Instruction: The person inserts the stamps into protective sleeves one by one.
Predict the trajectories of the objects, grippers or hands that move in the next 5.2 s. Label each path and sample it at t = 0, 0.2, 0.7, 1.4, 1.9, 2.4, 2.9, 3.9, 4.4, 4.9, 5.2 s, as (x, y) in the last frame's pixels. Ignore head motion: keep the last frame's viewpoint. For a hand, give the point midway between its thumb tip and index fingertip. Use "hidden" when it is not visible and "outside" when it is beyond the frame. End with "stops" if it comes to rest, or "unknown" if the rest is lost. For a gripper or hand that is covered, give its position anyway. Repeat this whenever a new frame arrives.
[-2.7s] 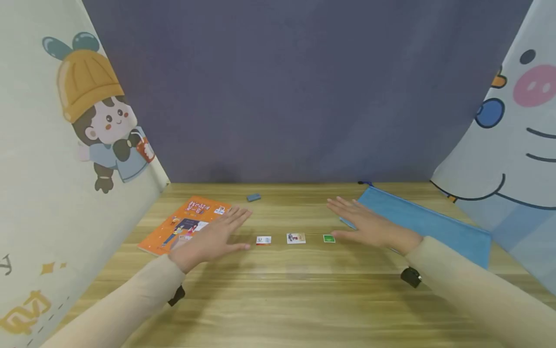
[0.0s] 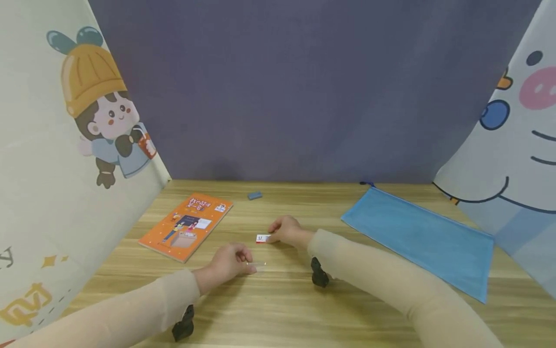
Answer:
white stamp with red stripe: (263, 239) (264, 237) (263, 236) (271, 217) (282, 207) (295, 201) (309, 194) (313, 191) stops
clear plastic stamp sleeve: (258, 268) (258, 267) (258, 267) (262, 249) (268, 231) (279, 216) (291, 203) (294, 198) stops
left hand: (255, 269) (254, 270) (255, 269) (263, 246) (268, 230) (278, 217) (292, 202) (298, 199) stops
right hand: (269, 239) (269, 240) (270, 241) (277, 223) (290, 209) (303, 201) (318, 193) (318, 193) (319, 193) stops

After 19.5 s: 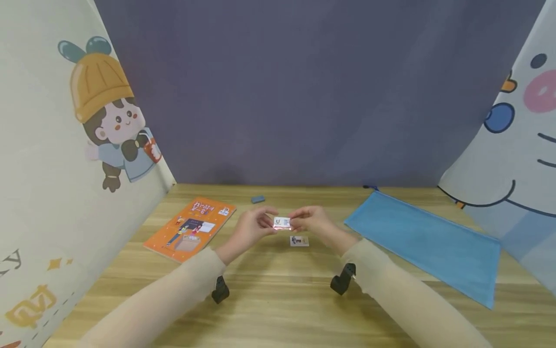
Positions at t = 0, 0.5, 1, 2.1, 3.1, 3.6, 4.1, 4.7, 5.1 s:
white stamp with red stripe: (281, 223) (275, 231) (268, 242) (266, 247) stops
clear plastic stamp sleeve: (281, 224) (275, 232) (268, 242) (266, 248) stops
left hand: (279, 225) (271, 235) (264, 244) (262, 249) (266, 244) (280, 251) (298, 272) (300, 278) (300, 278)
right hand: (291, 221) (283, 233) (275, 243) (272, 249) (281, 235) (295, 235) (303, 239) stops

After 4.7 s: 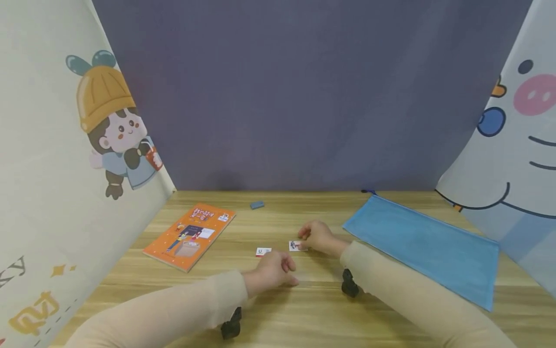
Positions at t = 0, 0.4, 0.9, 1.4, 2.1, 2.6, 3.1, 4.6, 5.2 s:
stamp with dark figure illustration: (297, 246) (298, 245) (299, 243) (301, 234) (304, 216) (312, 209) (316, 205) (308, 203) (305, 206)
clear plastic stamp sleeve: (300, 278) (300, 279) (300, 278) (295, 273) (300, 246) (298, 226) (298, 213) (297, 207) (298, 206)
left hand: (298, 281) (298, 281) (297, 282) (297, 273) (302, 244) (299, 222) (299, 213) (297, 203) (297, 203)
right hand: (301, 244) (301, 246) (302, 245) (305, 236) (308, 217) (315, 211) (321, 206) (313, 204) (310, 208)

